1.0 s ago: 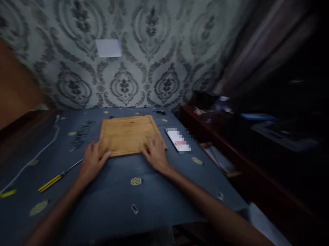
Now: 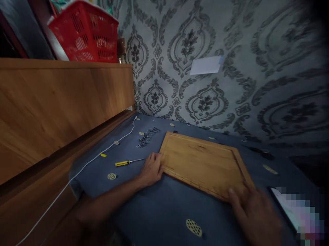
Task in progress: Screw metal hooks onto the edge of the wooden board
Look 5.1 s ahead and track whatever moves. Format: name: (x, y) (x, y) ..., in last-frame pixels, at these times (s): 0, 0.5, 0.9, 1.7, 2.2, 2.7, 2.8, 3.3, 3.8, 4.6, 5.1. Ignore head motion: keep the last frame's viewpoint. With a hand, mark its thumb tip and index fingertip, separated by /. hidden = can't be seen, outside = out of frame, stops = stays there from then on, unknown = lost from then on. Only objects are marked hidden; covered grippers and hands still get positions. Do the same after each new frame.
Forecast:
silver metal hook: hidden hidden hidden hidden (140, 142) (139, 137) (140, 137) (146, 142) (145, 145) (159, 172) (161, 170)
left hand: (162, 167)/(164, 156) (157, 162)/(161, 154) (141, 140)/(139, 136) (141, 142)/(139, 138) (138, 138)/(137, 134) (137, 133)/(138, 131) (138, 133)/(139, 131) (144, 143)/(142, 142) (141, 147)/(145, 142) (159, 166)/(158, 168) (157, 175)/(162, 169)
right hand: (232, 189)/(241, 183) (228, 192)/(233, 181) (226, 196)/(226, 186) (226, 196)/(222, 188) (226, 195)/(222, 190) (220, 194)/(216, 191) (207, 186)/(205, 186) (147, 139)/(147, 142) (148, 141)/(148, 142) (157, 180)/(156, 181) (159, 173)/(157, 178)

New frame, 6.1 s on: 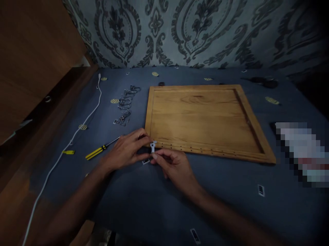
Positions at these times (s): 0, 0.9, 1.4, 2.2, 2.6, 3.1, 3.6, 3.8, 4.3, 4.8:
left hand: (152, 155)/(153, 143) (153, 159)/(152, 144) (155, 157)/(154, 144) (155, 156)/(155, 143) (155, 157)/(155, 142) (153, 155)/(155, 138) (144, 140)/(152, 138) (146, 143)/(155, 141) (117, 122)/(123, 120) (119, 125)/(123, 125)
right hand: (150, 154)/(150, 160) (153, 152)/(153, 166) (160, 152)/(154, 150) (161, 152)/(151, 146) (161, 153)/(152, 148) (163, 153)/(152, 150) (163, 153)/(152, 150) (163, 153)/(153, 150) stops

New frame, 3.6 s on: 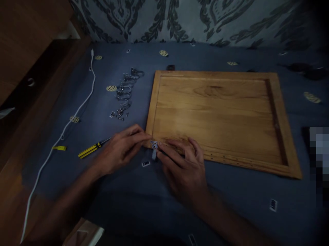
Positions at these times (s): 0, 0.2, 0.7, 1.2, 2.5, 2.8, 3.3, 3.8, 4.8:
left hand: (145, 142)/(155, 140) (147, 146)/(157, 143) (112, 117)/(120, 114) (116, 119)/(121, 119) (158, 141)/(157, 144) (158, 141)/(157, 145) (159, 142)/(158, 146) (159, 143)/(156, 148) (154, 142)/(157, 142)

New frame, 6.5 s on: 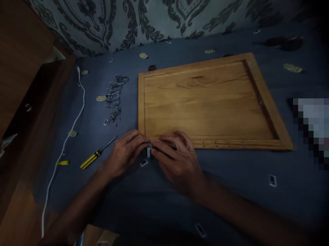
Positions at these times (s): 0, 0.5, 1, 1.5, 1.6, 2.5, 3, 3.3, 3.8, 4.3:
left hand: (148, 143)/(149, 145) (146, 145)/(147, 147) (145, 142)/(142, 145) (149, 141)/(143, 144) (150, 141)/(143, 144) (151, 139)/(148, 143) (148, 144)/(150, 140) (147, 143)/(151, 140) (145, 143)/(150, 143) (141, 155)/(151, 139)

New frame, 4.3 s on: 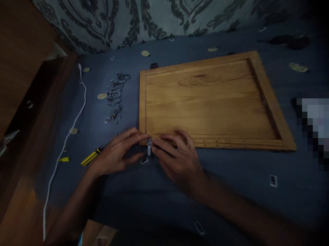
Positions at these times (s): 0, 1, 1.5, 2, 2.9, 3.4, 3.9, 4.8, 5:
yellow and black screwdriver: (96, 153) (96, 153) (91, 136) (85, 118) (164, 121) (165, 121) (164, 122) (160, 120) (161, 122)
small metal screw: (149, 141) (149, 141) hidden hidden (141, 147) (142, 147) (140, 148) (140, 150) (138, 151)
left hand: (142, 153)/(152, 137) (151, 158)/(150, 141) unknown

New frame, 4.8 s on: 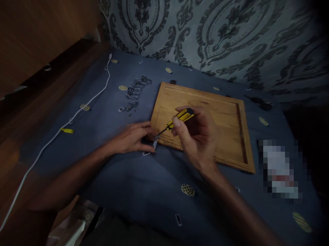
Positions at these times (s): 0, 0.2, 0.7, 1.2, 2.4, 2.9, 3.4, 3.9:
yellow and black screwdriver: (175, 122) (176, 123) (175, 122) (169, 125) (174, 126) stops
right hand: (172, 119)/(176, 117) (164, 121)/(176, 123) (168, 120)/(172, 120) (164, 127)/(168, 123) (164, 128)/(171, 125) (161, 129)/(172, 125) (161, 125)/(177, 119) (163, 126)/(174, 125)

